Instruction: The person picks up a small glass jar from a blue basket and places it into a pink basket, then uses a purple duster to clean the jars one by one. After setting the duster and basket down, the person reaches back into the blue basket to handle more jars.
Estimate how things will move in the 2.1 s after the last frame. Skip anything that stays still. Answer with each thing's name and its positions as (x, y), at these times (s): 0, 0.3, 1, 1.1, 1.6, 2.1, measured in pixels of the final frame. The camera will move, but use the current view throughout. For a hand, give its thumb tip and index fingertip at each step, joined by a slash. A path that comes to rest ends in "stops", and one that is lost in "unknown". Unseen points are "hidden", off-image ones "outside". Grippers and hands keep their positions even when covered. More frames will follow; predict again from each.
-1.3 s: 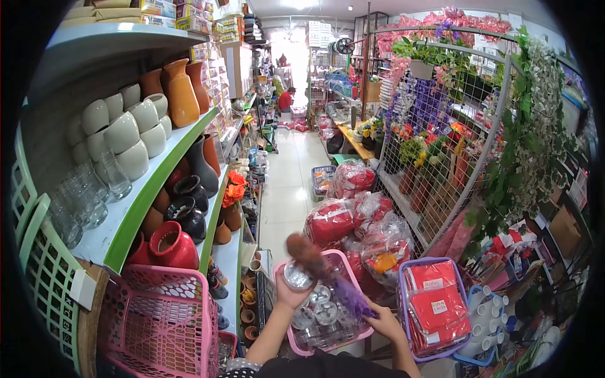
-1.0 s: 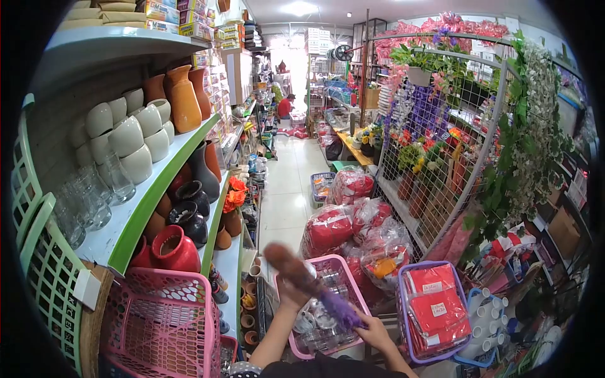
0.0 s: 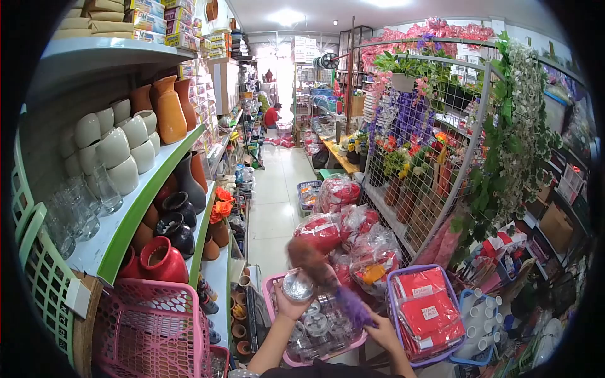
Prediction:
brown and purple feather duster: (333, 285) (331, 288) (323, 298) (351, 284) (355, 286) (367, 279)
small clear glass jar: (298, 285) (299, 286) (299, 295) (308, 296) (332, 314) (359, 334)
left hand: (282, 279)/(300, 271) (280, 281)/(297, 273) (298, 287)/(306, 276) (289, 291)/(311, 282) (320, 313)/(330, 307) (353, 341)/(350, 331)
right hand: (362, 326)/(365, 306) (365, 328)/(366, 308) (367, 330)/(367, 311) (375, 323)/(379, 302) (377, 337)/(374, 326) (378, 330)/(380, 316)

